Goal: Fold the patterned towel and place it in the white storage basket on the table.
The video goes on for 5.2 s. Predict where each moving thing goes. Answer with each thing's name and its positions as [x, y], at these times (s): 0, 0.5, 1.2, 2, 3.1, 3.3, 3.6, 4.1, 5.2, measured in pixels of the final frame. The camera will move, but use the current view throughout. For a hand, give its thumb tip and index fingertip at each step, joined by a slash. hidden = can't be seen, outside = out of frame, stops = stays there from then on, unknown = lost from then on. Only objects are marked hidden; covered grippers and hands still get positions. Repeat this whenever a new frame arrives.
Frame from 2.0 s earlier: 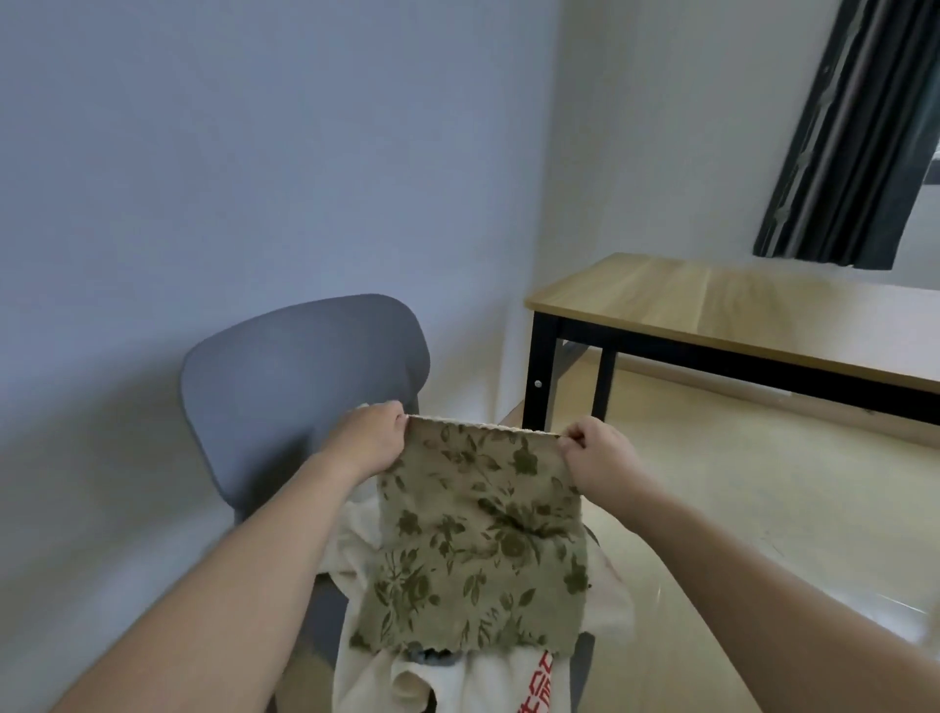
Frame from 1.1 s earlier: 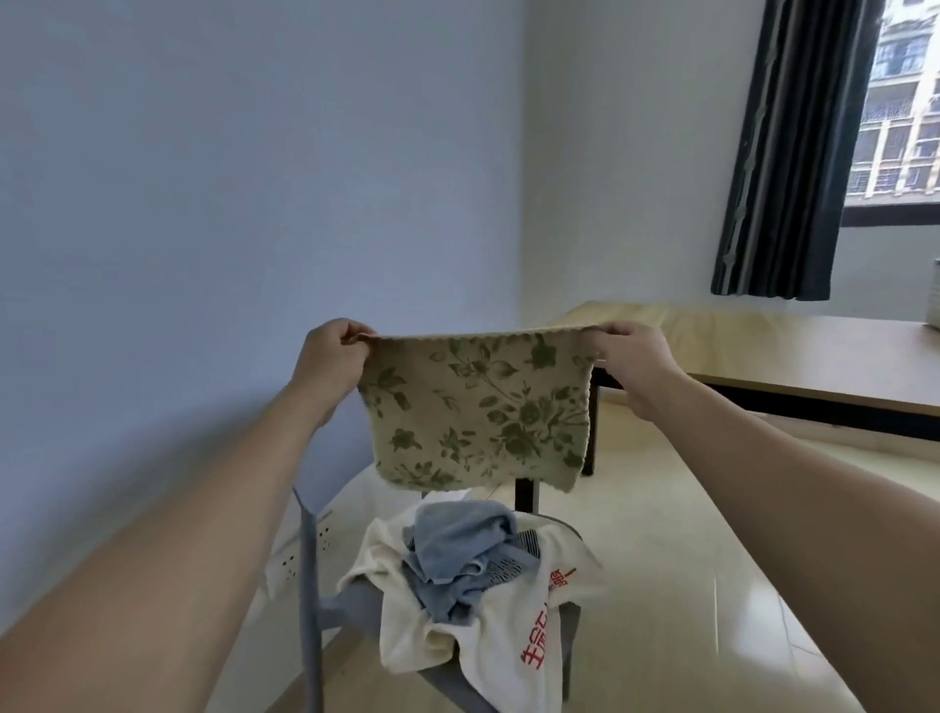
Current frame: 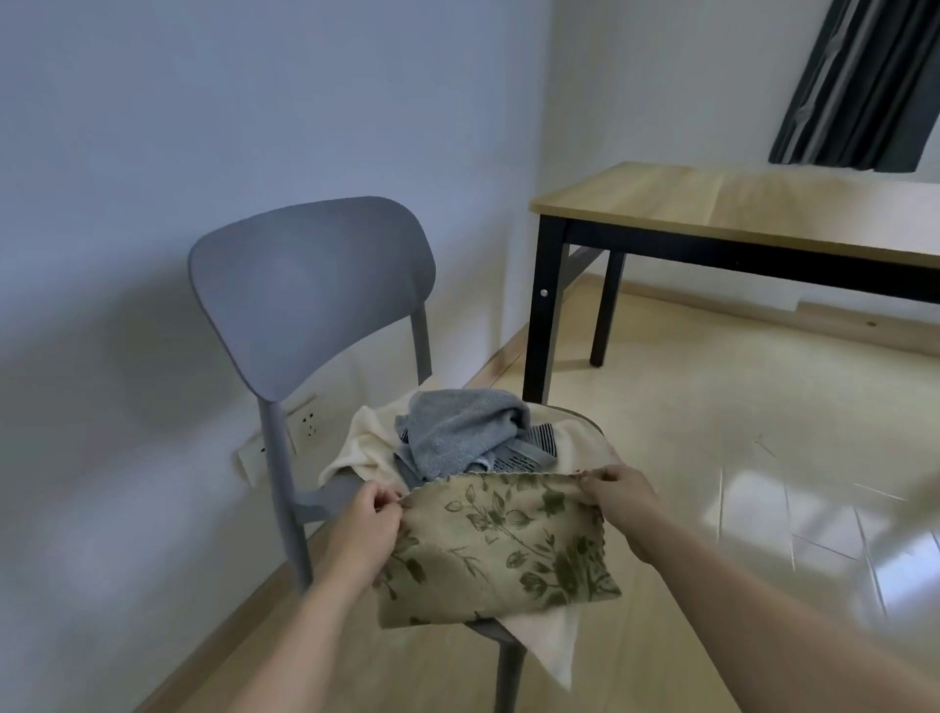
green floral patterned towel: [496, 548] [514, 548] [559, 609] [551, 618] [555, 620] [540, 629] [534, 629] [581, 640] [564, 610]
left hand: [394, 506]/[399, 511] [400, 504]/[402, 516] [467, 560]/[427, 550] [540, 542]/[515, 583] [529, 590]/[526, 584] [514, 580]/[522, 583] [512, 563]/[510, 568] [554, 630]/[542, 648] [529, 541]/[527, 527]
right hand: [582, 476]/[580, 491] [612, 473]/[603, 475] [695, 520]/[674, 518] [627, 515]/[630, 503] [571, 548]/[575, 553] [562, 565]/[565, 564] [544, 596]/[543, 554] [588, 538]/[577, 541] [606, 515]/[596, 463]

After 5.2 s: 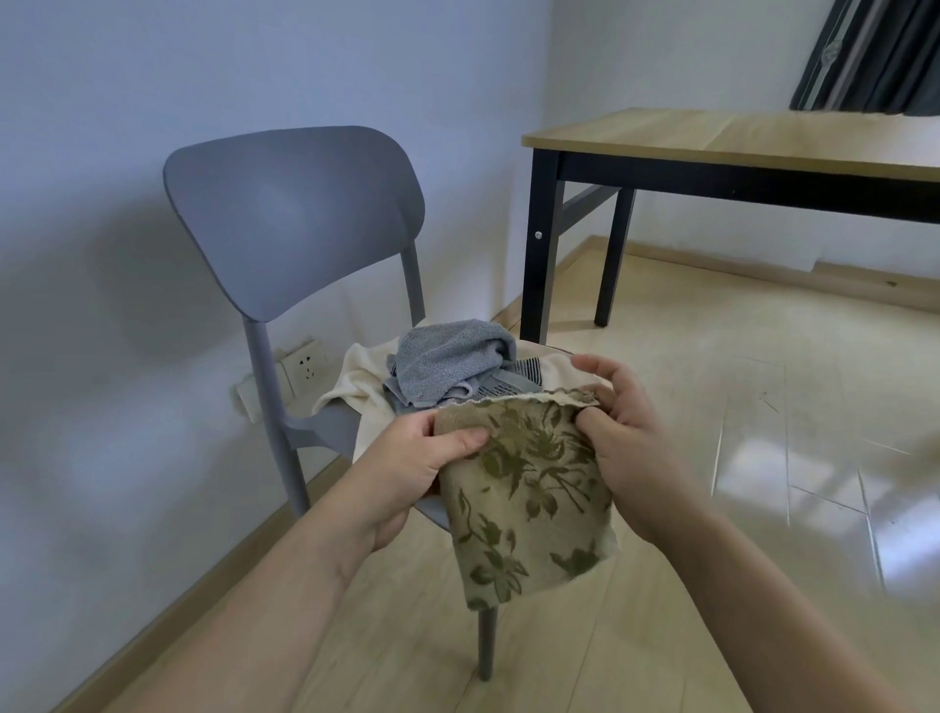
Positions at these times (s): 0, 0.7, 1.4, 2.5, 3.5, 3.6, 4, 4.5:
green floral patterned towel: [526, 497] [534, 460] [536, 426] [521, 437] [525, 440] [523, 438] [514, 434] [528, 318]
left hand: [493, 432]/[494, 424] [488, 452]/[494, 445] [462, 452]/[467, 420] [483, 493]/[509, 436] [466, 414]/[481, 421] [461, 407]/[477, 425] [449, 394]/[467, 403] [481, 280]/[484, 297]
right hand: [572, 414]/[562, 361] [559, 427]/[538, 420] [580, 421]/[579, 412] [570, 437]/[550, 410] [569, 410]/[552, 416] [559, 412]/[548, 410] [549, 395]/[544, 405] [557, 291]/[550, 296]

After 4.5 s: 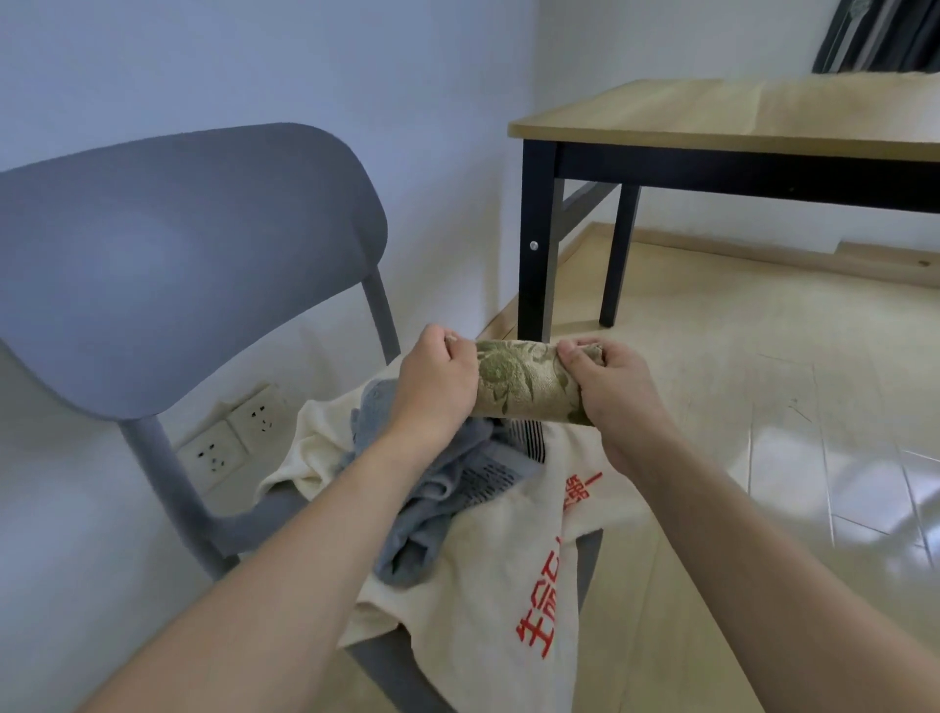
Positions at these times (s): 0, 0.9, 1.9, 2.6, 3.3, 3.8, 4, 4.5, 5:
green floral patterned towel: [524, 381] hidden hidden hidden outside outside outside outside outside

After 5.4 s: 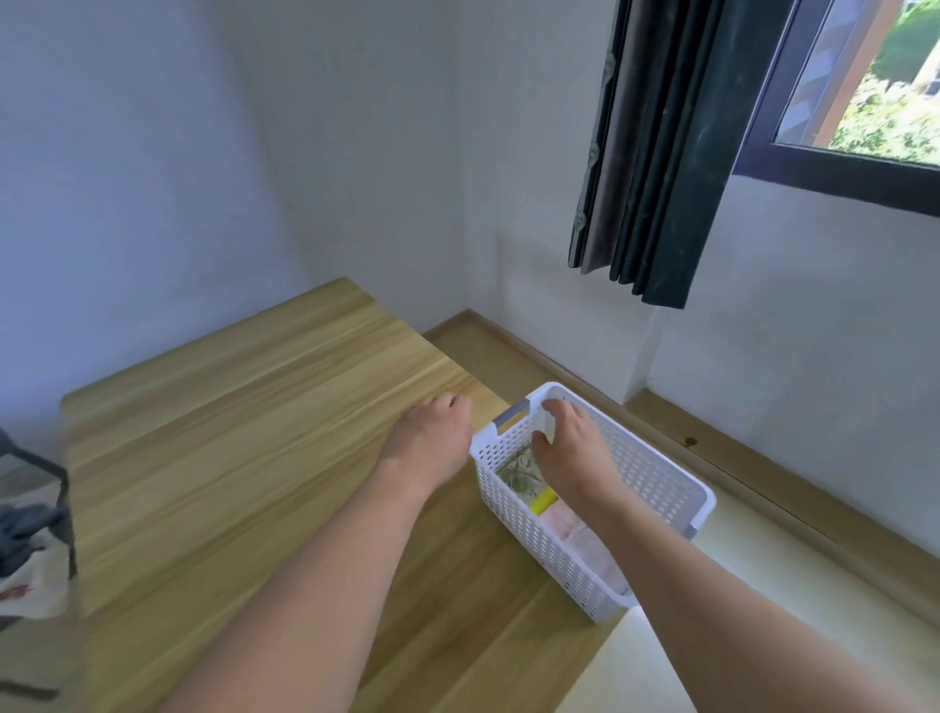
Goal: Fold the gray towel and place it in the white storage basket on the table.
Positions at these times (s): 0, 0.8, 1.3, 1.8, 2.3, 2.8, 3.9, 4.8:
gray towel with striped edge: [25, 532] [25, 532] [25, 532] [25, 532] [25, 532] [25, 532] outside outside
left hand: [467, 416]/[462, 410] outside outside outside outside outside outside outside
right hand: [540, 430]/[543, 399] [37, 604]/[100, 514] outside outside outside outside outside outside

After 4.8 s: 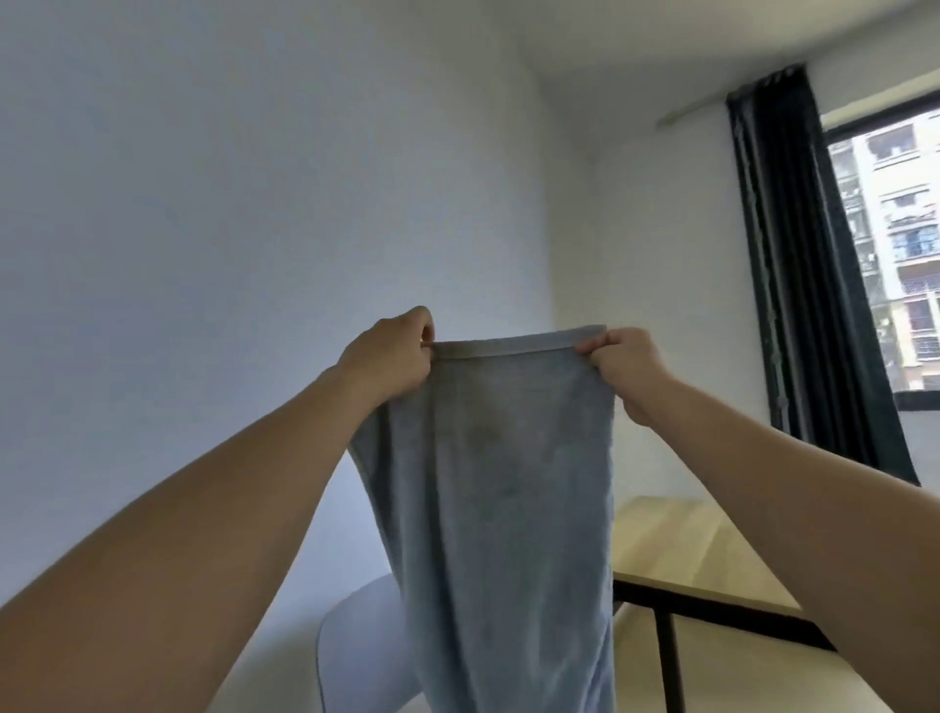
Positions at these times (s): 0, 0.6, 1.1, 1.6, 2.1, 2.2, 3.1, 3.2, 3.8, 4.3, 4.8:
gray towel with striped edge: [507, 537] [581, 344] [572, 286] [654, 342] [664, 340] [655, 338] [487, 415] [476, 425] [498, 443] outside outside
left hand: [423, 342]/[429, 339] [527, 129]/[525, 143] [519, 87]/[504, 115] [468, 97]/[454, 135] [609, 155]/[577, 162] [604, 151]/[597, 182] [462, 259]/[455, 269] [439, 283]/[449, 284] [428, 288]/[435, 282] [450, 624]/[471, 622] outside
right hand: [593, 364]/[572, 353] [603, 75]/[566, 140] [613, 34]/[595, 90] [652, 102]/[644, 124] [634, 78]/[628, 83] [631, 74]/[620, 62] [572, 279]/[571, 277] [560, 299]/[556, 292] [550, 277]/[550, 273] [582, 614]/[576, 619] outside

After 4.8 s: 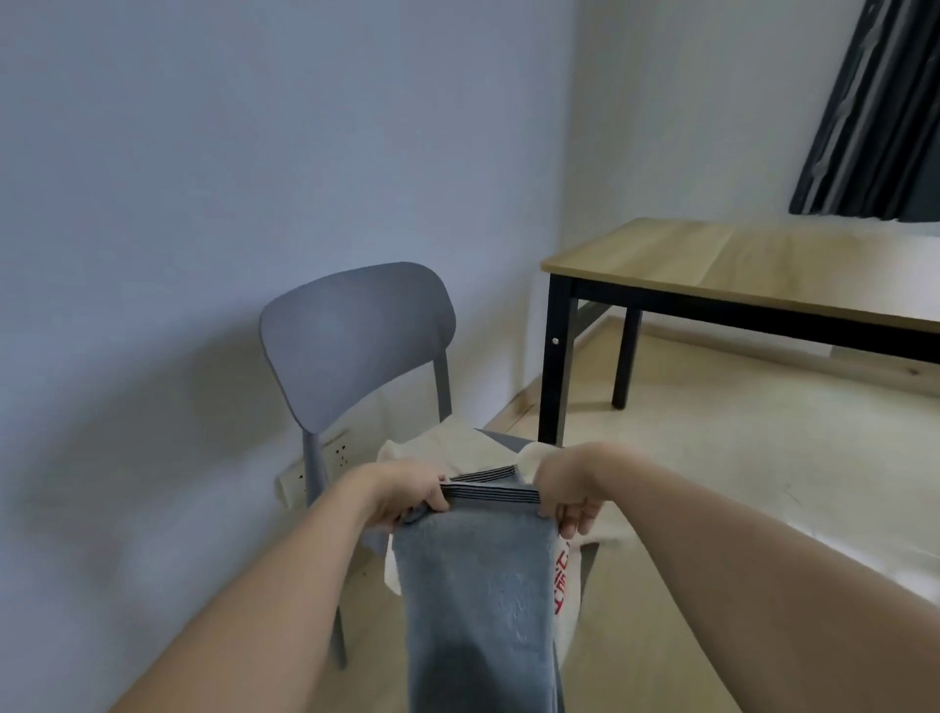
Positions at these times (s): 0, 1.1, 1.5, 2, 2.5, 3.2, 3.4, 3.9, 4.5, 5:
gray towel with striped edge: [479, 610] [484, 576] [482, 589] [481, 576] [498, 521] [584, 521] [553, 491] [492, 344] [513, 542] [504, 522]
left hand: [433, 516]/[449, 507] [464, 474]/[481, 455] [447, 525]/[450, 518] [427, 525]/[438, 511] [430, 365]/[533, 338] [498, 304]/[449, 340] [489, 247]/[494, 206] [415, 244]/[420, 250] [485, 521]/[470, 528] [457, 477]/[473, 475]
right hand: [546, 510]/[549, 514] [520, 471]/[517, 471] [531, 502]/[532, 499] [521, 491]/[538, 497] [548, 366]/[544, 375] [686, 314]/[697, 290] [683, 275]/[676, 242] [589, 244]/[576, 233] [561, 509]/[560, 505] [536, 469]/[522, 457]

